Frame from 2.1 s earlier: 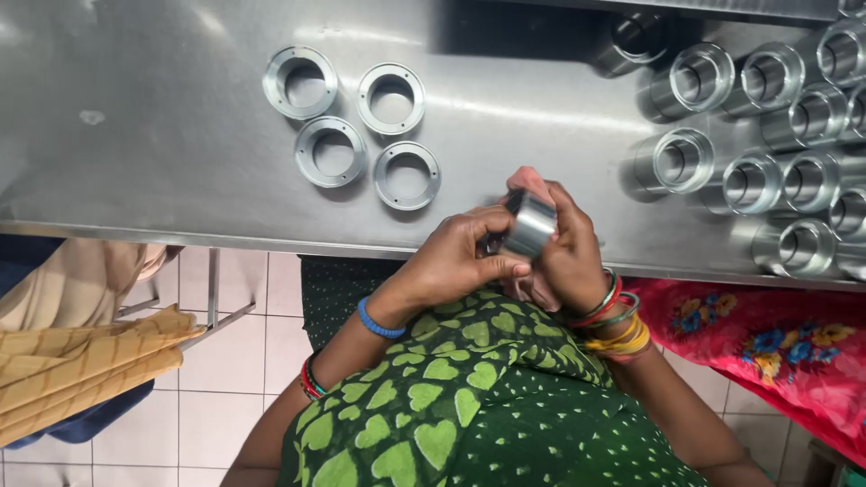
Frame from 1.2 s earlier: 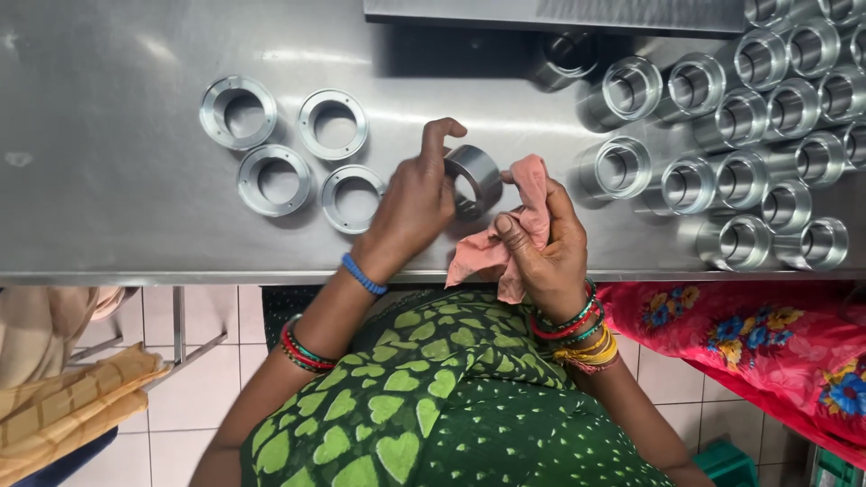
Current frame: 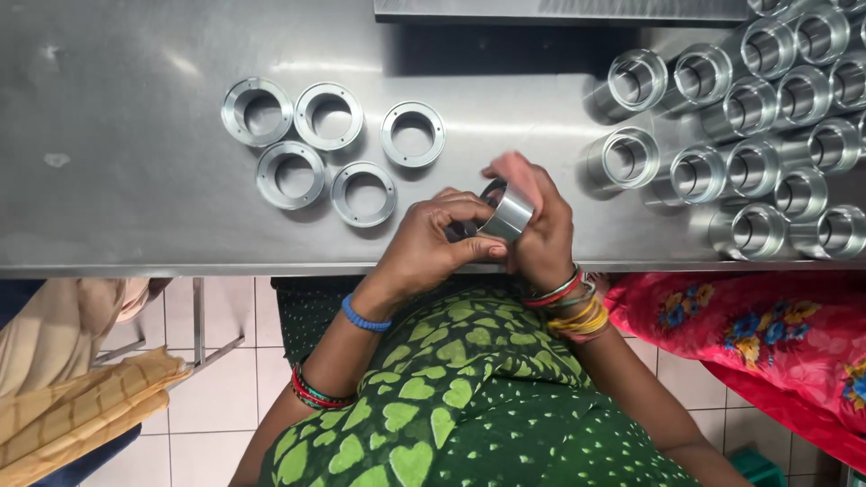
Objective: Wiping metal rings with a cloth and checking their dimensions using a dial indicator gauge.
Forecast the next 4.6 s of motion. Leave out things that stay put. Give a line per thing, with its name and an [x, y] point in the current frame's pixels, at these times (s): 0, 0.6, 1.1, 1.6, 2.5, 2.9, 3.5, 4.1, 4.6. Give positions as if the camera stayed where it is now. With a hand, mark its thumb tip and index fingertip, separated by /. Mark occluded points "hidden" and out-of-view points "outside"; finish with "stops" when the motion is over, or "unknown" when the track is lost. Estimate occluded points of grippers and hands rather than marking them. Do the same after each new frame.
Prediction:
pink cloth: [520, 179] [508, 233] [528, 215] [532, 203] [589, 221] [681, 240] [809, 192] [709, 172] [616, 149]
metal ring: [257, 112] [257, 112] [257, 112] [257, 112] [209, 107] hidden hidden hidden [88, 94]
metal ring: [329, 116] [329, 116] [329, 116] [329, 116] [289, 116] hidden hidden hidden [159, 106]
metal ring: [291, 174] [291, 174] [291, 174] [291, 174] [207, 181] hidden hidden hidden [68, 185]
metal ring: [413, 134] [413, 134] [413, 134] [413, 134] [357, 134] [216, 100] [232, 86] stops
metal ring: [505, 211] [483, 208] [474, 186] [481, 175] [354, 201] [235, 174] [213, 160] stops
metal ring: [626, 158] [626, 158] [626, 158] [626, 158] [626, 158] [626, 158] [566, 139] [510, 122] [384, 118]
metal ring: [697, 174] [697, 174] [697, 174] [697, 174] [697, 174] [697, 174] [714, 197] [568, 156] [450, 122]
metal ring: [635, 81] [635, 81] [635, 81] [635, 81] [635, 81] [635, 81] [635, 81] [567, 96] [435, 59]
metal ring: [701, 74] [701, 74] [701, 74] [701, 74] [701, 74] [701, 74] [717, 89] [628, 116] [498, 57]
metal ring: [748, 106] [748, 106] [748, 106] [748, 106] [748, 106] [748, 106] [748, 106] [669, 156] [513, 111]
metal ring: [751, 168] [751, 168] [751, 168] [751, 168] [751, 168] [751, 168] [751, 168] [628, 202] [513, 183]
metal ring: [756, 231] [756, 231] [756, 231] [756, 231] [756, 231] [756, 231] [742, 249] [667, 236] [567, 215]
metal ring: [800, 195] [800, 195] [800, 195] [800, 195] [800, 195] [800, 195] hidden hidden [579, 147]
metal ring: [840, 231] [840, 231] [840, 231] [840, 231] [840, 231] [840, 231] [856, 253] [791, 200] [620, 108]
metal ring: [834, 146] [834, 146] [834, 146] [834, 146] [834, 146] [834, 146] [834, 146] [735, 132] [561, 72]
left hand: [502, 253]/[502, 226] [482, 259]/[481, 223] [452, 223]/[461, 125] [475, 200]/[469, 131] [354, 192]/[345, 146] [221, 164]/[214, 145] [744, 197]/[762, 157] [627, 195]/[636, 137] [515, 217]/[522, 185]
right hand: [497, 212]/[504, 159] [508, 215]/[498, 171] [501, 218]/[520, 173] [505, 210]/[522, 166] [586, 202]/[596, 178] [685, 219]/[700, 204] [792, 212]/[833, 165] [715, 194]/[736, 140] [613, 149]/[623, 97]

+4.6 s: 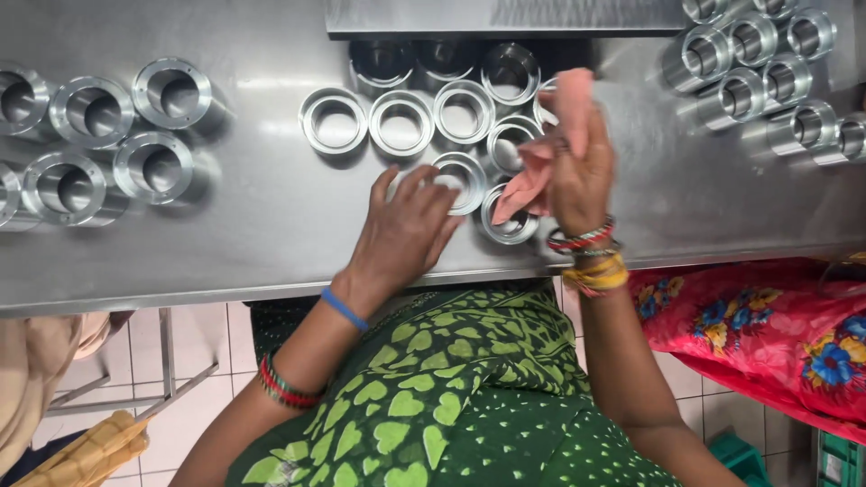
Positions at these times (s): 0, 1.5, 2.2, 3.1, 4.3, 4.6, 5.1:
pink cloth: [552, 146] [443, 232] [573, 211] [420, 223] [464, 235] [490, 231] [466, 215]
metal ring: [333, 120] [333, 120] [333, 120] [333, 120] [333, 120] [333, 120] [370, 182]
metal ring: [456, 183] [370, 204] [206, 214] stops
metal ring: [510, 212] [468, 215] [468, 215] [401, 241] [374, 214] [303, 214] [279, 213]
left hand: [456, 216]/[461, 184] [375, 235]/[356, 146] [396, 240]/[429, 202] [446, 266]/[446, 249] [357, 210]/[355, 179] [303, 222]/[329, 194] [397, 212]/[382, 196]
right hand: [550, 146]/[555, 95] [409, 237]/[424, 184] [582, 179]/[580, 163] [440, 236]/[417, 187] [444, 227]/[455, 180] [479, 210]/[484, 184] [459, 218]/[460, 172]

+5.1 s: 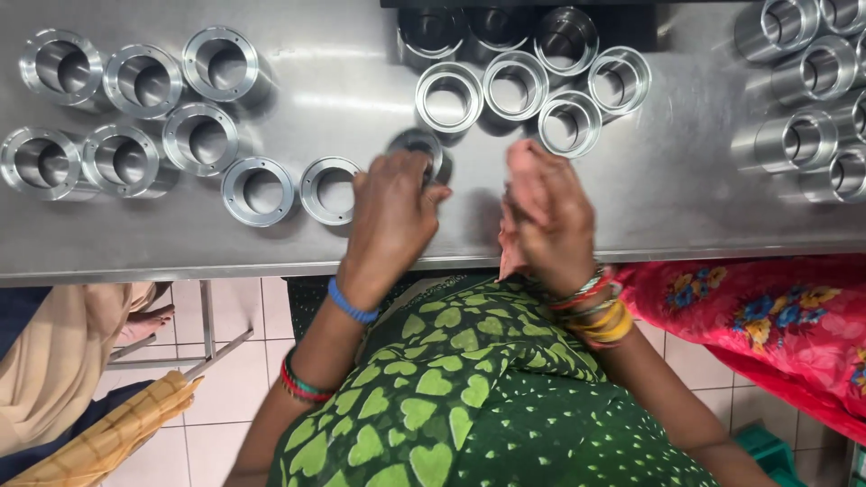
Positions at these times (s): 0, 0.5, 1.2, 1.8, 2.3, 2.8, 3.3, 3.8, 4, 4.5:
pink cloth: [522, 196] [491, 180] [518, 217] [543, 222] [536, 222] [534, 218] [482, 171] [487, 180] [478, 269] [475, 265]
metal ring: [417, 156] [488, 218] [464, 175] [351, 116] [319, 107] [319, 95] stops
metal ring: [332, 189] [332, 189] [332, 189] [332, 189] [332, 189] [346, 179] [471, 212] stops
left hand: [445, 189]/[429, 172] [497, 247]/[499, 233] [448, 208]/[450, 143] [323, 98]/[330, 68] [295, 99]/[300, 66] [385, 201]/[362, 193] [471, 266]/[470, 240] [472, 261]/[469, 237] [472, 266]/[467, 241] [474, 269]/[469, 239]
right hand: [514, 200]/[520, 149] [482, 212]/[479, 163] [490, 214]/[505, 157] [534, 201]/[537, 170] [529, 200]/[530, 172] [527, 197]/[527, 171] [469, 207]/[460, 158] [492, 208]/[478, 153] [457, 218]/[445, 190] [466, 211]/[461, 184]

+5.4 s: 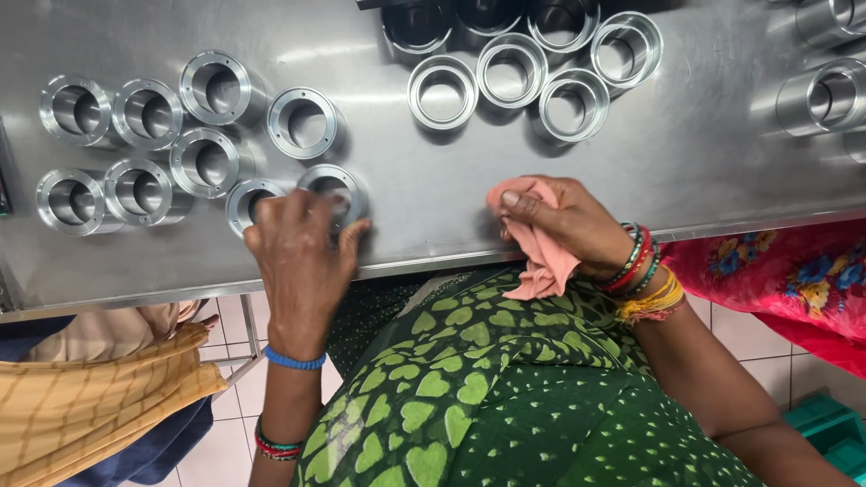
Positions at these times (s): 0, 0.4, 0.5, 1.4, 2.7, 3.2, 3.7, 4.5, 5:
pink cloth: [536, 241] [538, 195] [541, 174] [510, 272] [540, 181] [584, 160] [590, 161] [508, 228] [514, 272]
metal ring: [442, 92] [440, 125] [440, 142] [504, 204] [397, 128] outside outside hidden hidden
metal ring: [417, 24] [417, 24] [417, 24] [417, 24] [417, 24] [417, 24] [417, 24] [499, 193] [504, 195]
metal ring: [332, 196] [317, 185] stops
left hand: [368, 233]/[352, 214] [444, 163]/[453, 139] [455, 183]/[454, 159] [511, 257]/[505, 237] [401, 127]/[379, 83] outside outside [496, 243]/[497, 214] [505, 249]/[502, 222]
right hand: [512, 194]/[493, 206] [526, 184]/[526, 140] [540, 185]/[537, 129] [493, 201]/[467, 180] [516, 177]/[530, 127] [571, 134]/[585, 99] [581, 133]/[593, 106] [485, 182]/[472, 162] [497, 208]/[469, 176]

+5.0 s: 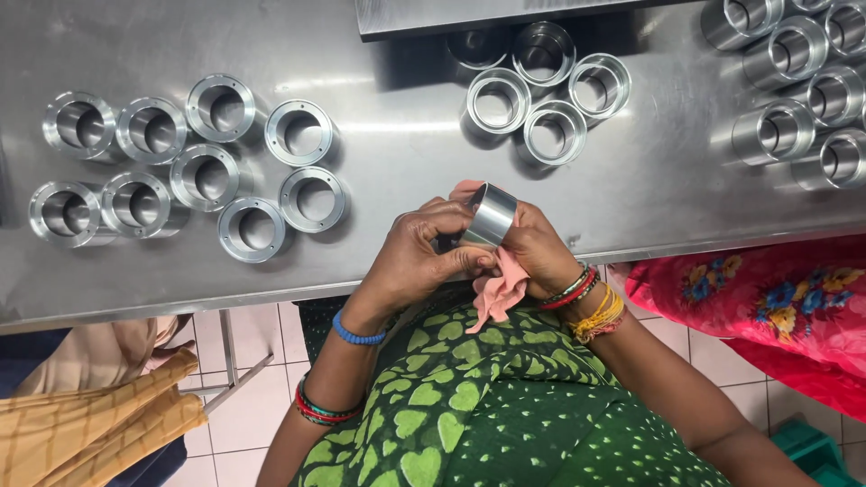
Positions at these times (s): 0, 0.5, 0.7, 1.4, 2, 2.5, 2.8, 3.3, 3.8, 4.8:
pink cloth: [499, 284] [528, 213] [520, 211] [566, 204] [485, 203] [499, 223] [514, 230] [520, 230] [468, 228] [434, 228]
metal ring: [78, 124] [78, 124] [78, 124] [78, 124] [78, 124] [78, 124] [78, 124] [78, 124] [78, 124] [32, 151]
metal ring: [152, 131] [152, 131] [152, 131] [152, 131] [152, 131] [152, 131] [152, 131] [152, 131] [152, 131] [55, 140]
metal ring: [65, 212] [65, 212] [65, 212] [65, 212] [65, 212] [65, 212] [65, 212] [65, 212] [65, 212] outside
metal ring: [135, 204] [135, 204] [135, 204] [135, 204] [135, 204] [135, 204] [135, 204] [135, 204] [135, 204] [13, 256]
metal ring: [221, 107] [221, 107] [221, 107] [221, 107] [221, 107] [221, 107] [221, 107] [221, 107] [221, 107] [74, 76]
metal ring: [206, 177] [206, 177] [206, 177] [206, 177] [206, 177] [206, 177] [206, 177] [206, 177] [206, 177] [67, 210]
metal ring: [299, 133] [299, 133] [299, 133] [299, 133] [299, 133] [299, 133] [299, 133] [299, 133] [299, 133] [124, 133]
metal ring: [489, 216] [479, 172] [470, 172] [372, 164] [372, 164] [372, 164] [372, 164] [372, 164] [372, 164] [222, 147]
metal ring: [498, 100] [498, 100] [498, 100] [499, 113] [474, 229] [467, 223] [447, 202] [409, 247] [302, 256] [185, 215]
left hand: [491, 263]/[488, 239] [454, 209]/[453, 134] [452, 182]/[444, 134] [492, 170]/[500, 144] [479, 273]/[476, 244] [482, 267]/[471, 231] [445, 226]/[441, 151] [400, 233]/[394, 202] [334, 263]/[337, 231] [234, 204]/[209, 162]
right hand: [483, 225]/[458, 196] [500, 213]/[510, 151] [497, 218]/[504, 170] [553, 190]/[555, 167] [474, 226]/[455, 192] [495, 223]/[477, 184] [480, 240]/[495, 171] [500, 218]/[504, 184] [453, 214]/[456, 191] [422, 216]/[419, 191]

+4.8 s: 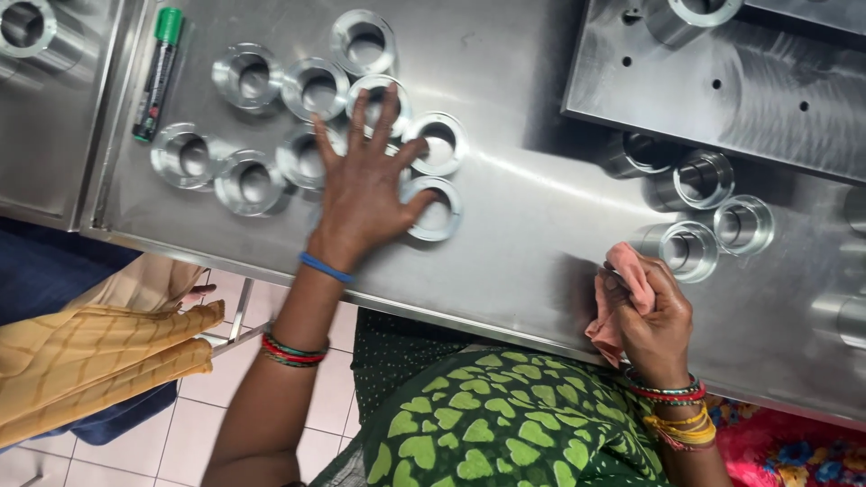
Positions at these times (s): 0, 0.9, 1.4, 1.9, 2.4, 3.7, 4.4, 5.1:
pink cloth: [620, 298] [699, 317] [743, 299] [633, 260] [700, 297] [670, 268] [638, 350] [689, 322]
metal ring: [314, 88] [311, 34] hidden hidden hidden hidden hidden hidden
metal ring: [249, 181] [289, 202] stops
metal ring: [363, 42] [450, 24] stops
metal ring: [307, 157] [328, 130] stops
metal ring: [377, 106] [394, 60] stops
metal ring: [436, 143] [425, 108] stops
metal ring: [641, 153] [641, 153] [641, 153] [641, 153] [641, 153] [611, 250] [637, 292] [588, 247]
metal ring: [430, 208] [389, 168] stops
metal ring: [686, 252] [686, 252] [618, 259] [605, 294] [644, 274] [535, 207] stops
left hand: [435, 202]/[426, 155] [513, 183]/[543, 152] [650, 313]/[650, 285] [663, 344]/[659, 318] [634, 318]/[625, 291] [629, 287]/[622, 267] [670, 349]/[666, 320] [588, 238]/[612, 210]
right hand: [610, 281]/[617, 258] [682, 302]/[703, 270] [728, 325]/[773, 276] [634, 294]/[627, 250] [677, 300]/[700, 255] [682, 292]/[708, 252] [647, 300]/[634, 257] [672, 303]/[698, 262]

